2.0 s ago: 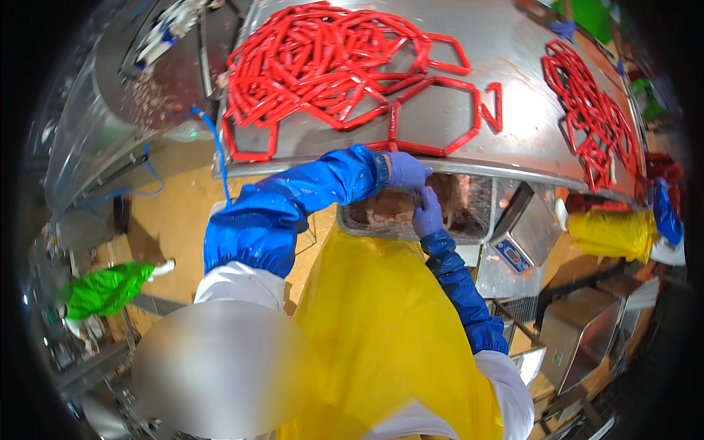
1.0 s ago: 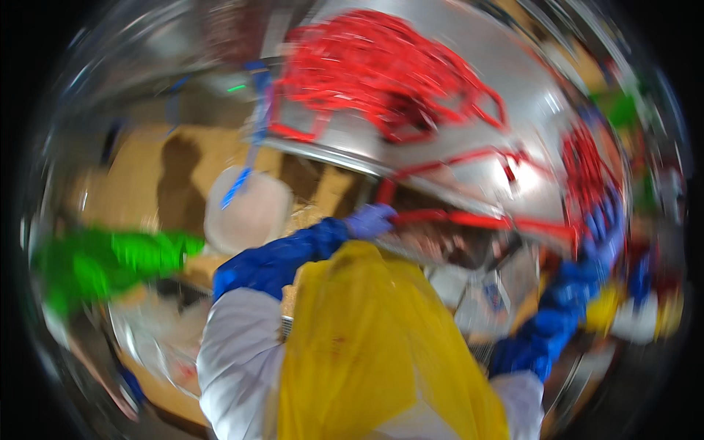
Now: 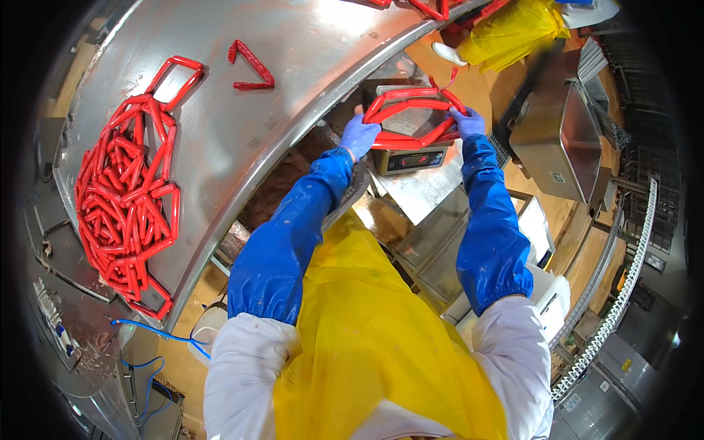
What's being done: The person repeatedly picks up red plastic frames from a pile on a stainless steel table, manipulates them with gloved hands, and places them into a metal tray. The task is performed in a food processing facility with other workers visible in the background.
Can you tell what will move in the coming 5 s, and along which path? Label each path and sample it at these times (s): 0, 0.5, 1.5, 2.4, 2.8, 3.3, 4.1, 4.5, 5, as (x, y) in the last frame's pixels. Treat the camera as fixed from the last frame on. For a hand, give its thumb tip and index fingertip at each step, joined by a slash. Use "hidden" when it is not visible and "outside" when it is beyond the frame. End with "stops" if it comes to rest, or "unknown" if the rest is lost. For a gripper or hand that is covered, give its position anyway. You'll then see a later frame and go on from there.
short looped string of red sausages: (414, 117) (414, 121) (425, 128) stops
large tangled pile of red sausage links: (127, 198) (127, 198) (129, 206) (123, 206) (127, 187) (125, 209) (122, 218) (122, 217) (114, 245)
left hand: (379, 127)/(374, 124) (274, 145)/(244, 135) (127, 178)/(122, 180) (243, 181)/(256, 183) (261, 188)/(256, 169) (240, 175)/(241, 178) (241, 185)/(236, 185) (229, 201)/(232, 200) (219, 227)/(209, 214)
right hand: (451, 107)/(452, 109) (451, 118)/(458, 114) (232, 146)/(235, 166) (239, 187)/(246, 200) (300, 183)/(291, 171) (241, 173)/(246, 169) (248, 204)/(242, 190) (239, 197)/(233, 182) (201, 216)/(203, 209)

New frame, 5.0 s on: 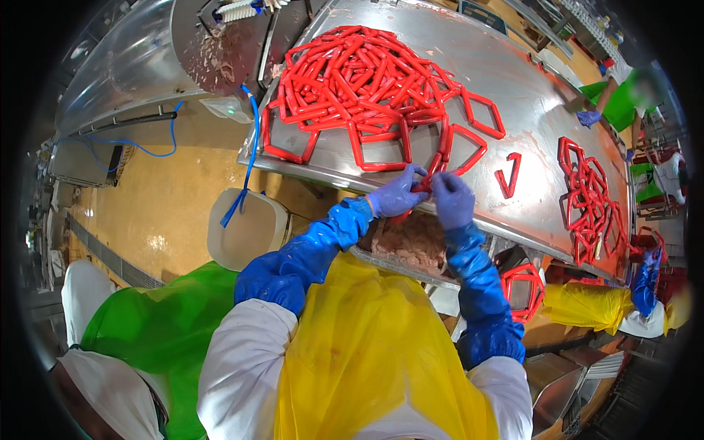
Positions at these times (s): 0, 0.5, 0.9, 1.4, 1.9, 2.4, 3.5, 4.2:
large tangled pile of red sausage links: (363, 90) (376, 83) (388, 87) (468, 79) (515, 89) stops
short V-shaped red sausage piece: (509, 177) (509, 177) (509, 177) (509, 177) (510, 197) (400, 236) (378, 248) (313, 356)
left hand: (426, 192)/(426, 179) (332, 70)/(317, 54) (346, 87)/(326, 66) (470, 95)/(449, 71) (254, 110)/(248, 106) (252, 115)/(248, 110) (343, 258)/(346, 255) (290, 343)/(289, 340)
right hand: (438, 176)/(439, 175) (483, 188)/(504, 179) (489, 205)/(502, 199) (499, 195)/(510, 188) (539, 193)/(532, 190) (415, 244)/(414, 247) (495, 239)/(501, 234) (407, 230)/(404, 228)

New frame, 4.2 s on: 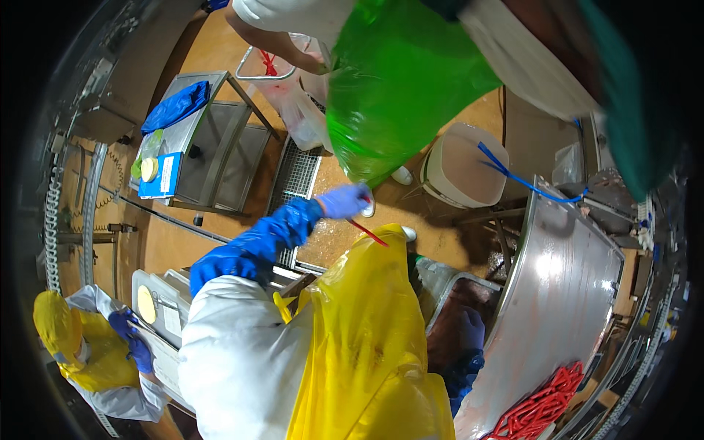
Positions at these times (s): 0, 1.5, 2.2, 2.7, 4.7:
long chain of red sausage links: hidden (638, 273) (638, 273) (638, 273) (558, 266)
left hand: (371, 202)/(367, 198) (460, 221)/(465, 214) (454, 192)/(446, 191) (472, 188)/(469, 186) (510, 283)/(507, 286)
right hand: (466, 315)/(465, 311) (637, 321)/(652, 320) unknown

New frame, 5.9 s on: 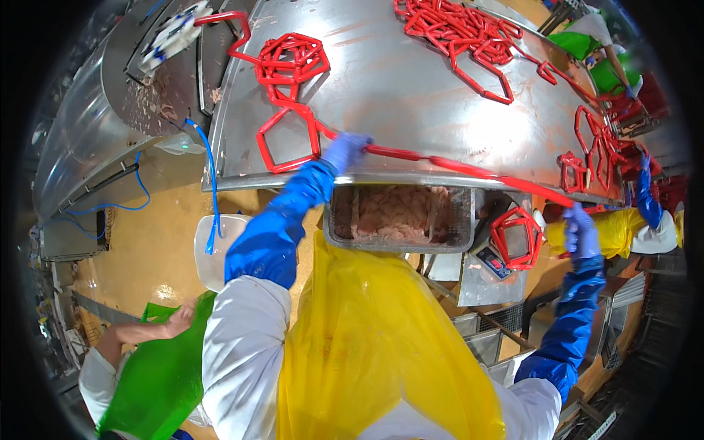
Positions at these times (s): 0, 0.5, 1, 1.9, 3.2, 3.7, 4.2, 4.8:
long chain of red sausage links: (295, 93) (319, 101) (336, 94) (344, 102) (330, 94) (314, 95) (325, 86) (326, 92)
left hand: (369, 151)/(373, 146) (413, 160)/(409, 155) (371, 162)/(369, 154) (396, 186)/(388, 179) (408, 163)/(401, 166) (397, 149)/(394, 156) (372, 161)/(374, 163) (380, 192)/(384, 182)
right hand: (575, 203)/(568, 216) (455, 144)/(449, 156) (466, 75)/(466, 84) (440, 176)/(430, 177) (403, 168)/(405, 167) (406, 188)/(405, 188) (378, 164)/(378, 159) (388, 180)/(385, 190)

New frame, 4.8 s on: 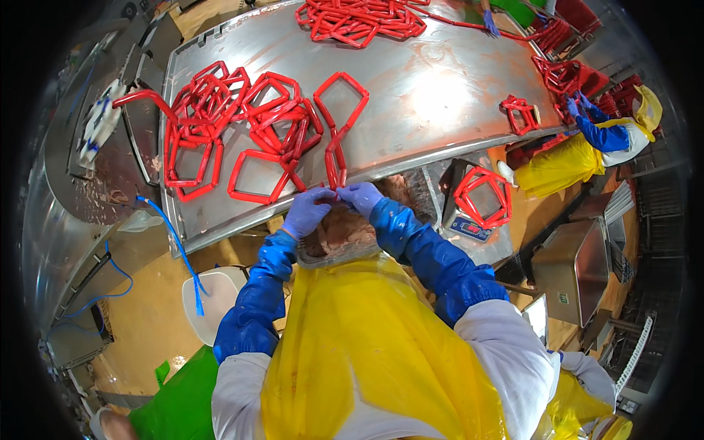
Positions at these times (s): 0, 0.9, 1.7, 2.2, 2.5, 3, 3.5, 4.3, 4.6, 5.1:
short looped string of red sausages: (483, 197) (491, 192) (475, 112) (466, 116) stops
long chain of red sausage links: (251, 126) (231, 117) stops
left hand: (331, 205)/(332, 194) (282, 146)/(274, 119) (298, 235)/(304, 237) (221, 257)/(232, 249) (209, 244)/(220, 235) (238, 275)/(245, 276) (293, 310)/(293, 297) (304, 304)/(312, 283) (276, 282)/(267, 276) (248, 283)/(247, 284)
right hand: (336, 189)/(336, 200) (462, 221)/(472, 199) (487, 111)/(489, 104) (310, 216)/(301, 202) (232, 277)/(232, 273) (281, 239)/(290, 239) (355, 287)/(348, 280) (302, 263)/(294, 264) (352, 249)/(350, 246) (338, 163)/(351, 162)

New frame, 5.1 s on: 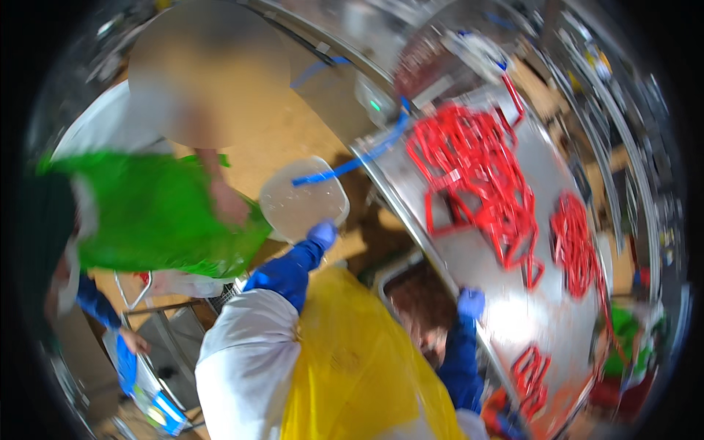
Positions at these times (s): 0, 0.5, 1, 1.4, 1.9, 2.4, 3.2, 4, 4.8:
left hand: (336, 229)/(333, 227) (334, 232)/(331, 227) (339, 236)/(335, 227) (338, 237)/(334, 226) (339, 236)/(334, 227) (331, 214)/(330, 217) (329, 220)/(324, 220) (336, 235)/(328, 228) (338, 230)/(331, 226)

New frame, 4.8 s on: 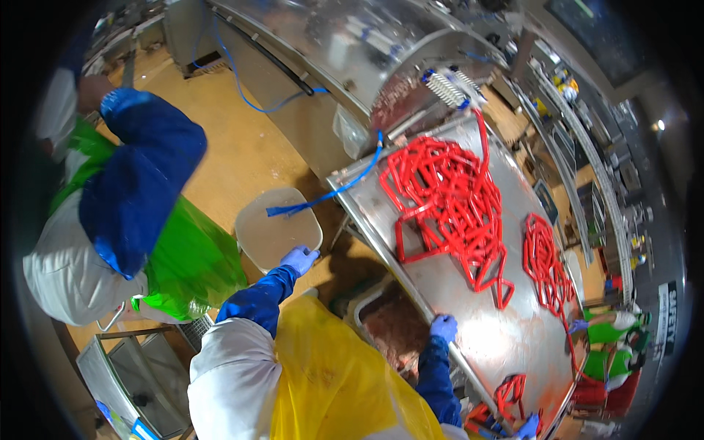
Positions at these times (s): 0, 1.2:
left hand: (313, 255)/(305, 251) (316, 280)/(315, 284)
right hand: (444, 315)/(446, 318) (401, 311)/(401, 310)

